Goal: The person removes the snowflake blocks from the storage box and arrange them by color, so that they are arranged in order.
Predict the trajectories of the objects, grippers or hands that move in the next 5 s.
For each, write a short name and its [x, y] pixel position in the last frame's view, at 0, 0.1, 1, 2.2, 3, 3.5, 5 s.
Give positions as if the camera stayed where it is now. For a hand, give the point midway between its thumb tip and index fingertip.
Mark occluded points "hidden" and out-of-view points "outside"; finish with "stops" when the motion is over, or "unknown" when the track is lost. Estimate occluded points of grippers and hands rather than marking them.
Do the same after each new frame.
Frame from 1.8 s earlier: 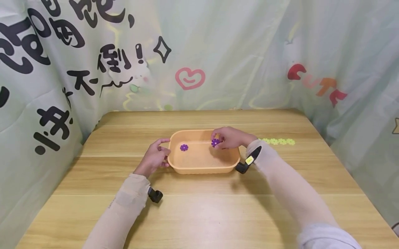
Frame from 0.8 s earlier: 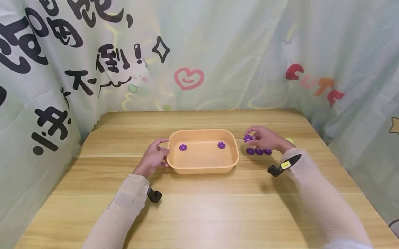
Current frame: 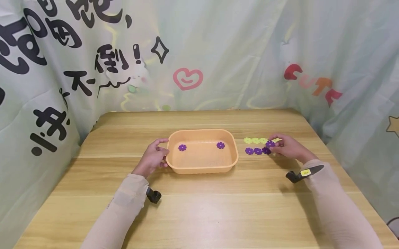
purple snowflake block: [270, 144] [272, 145] [275, 149] [274, 150] hidden hidden [275, 151]
right hand: [274, 146] [276, 147] [278, 151] [274, 149] [241, 136] [219, 136] [189, 152]

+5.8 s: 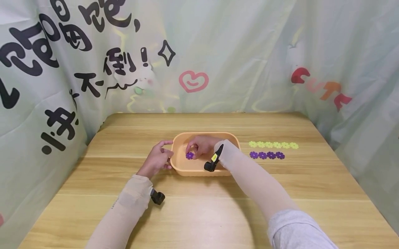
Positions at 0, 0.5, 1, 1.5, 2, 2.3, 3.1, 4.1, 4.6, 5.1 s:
purple snowflake block: [190, 156] [193, 153] [201, 147] [214, 142] [235, 136] [249, 138] [284, 148] [290, 155] stops
right hand: [193, 157] [198, 155] [202, 151] [216, 144] [237, 138] [252, 140] [287, 149] [293, 157] [288, 155] [262, 147]

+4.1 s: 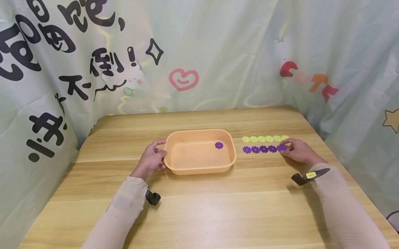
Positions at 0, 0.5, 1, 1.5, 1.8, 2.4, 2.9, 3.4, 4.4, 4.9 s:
purple snowflake block: [219, 145] [219, 145] [219, 145] [219, 145] [219, 145] [206, 149] [199, 151] [199, 151] [204, 148] [206, 143]
right hand: [285, 150] [280, 148] [255, 141] [224, 136] [215, 140] [203, 145] [201, 149] [203, 152] [207, 152] [208, 147]

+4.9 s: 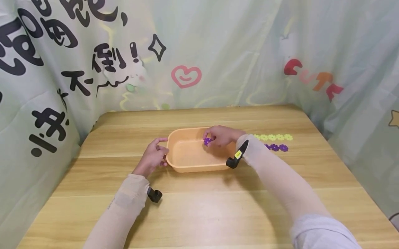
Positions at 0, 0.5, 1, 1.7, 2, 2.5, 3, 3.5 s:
purple snowflake block: [208, 141] [219, 134] [235, 128] [265, 133] [276, 136] [292, 143] [292, 146] [293, 148]
right hand: [210, 145] [221, 135] [237, 130] [268, 135] [279, 137] [296, 144] [295, 148] [296, 150]

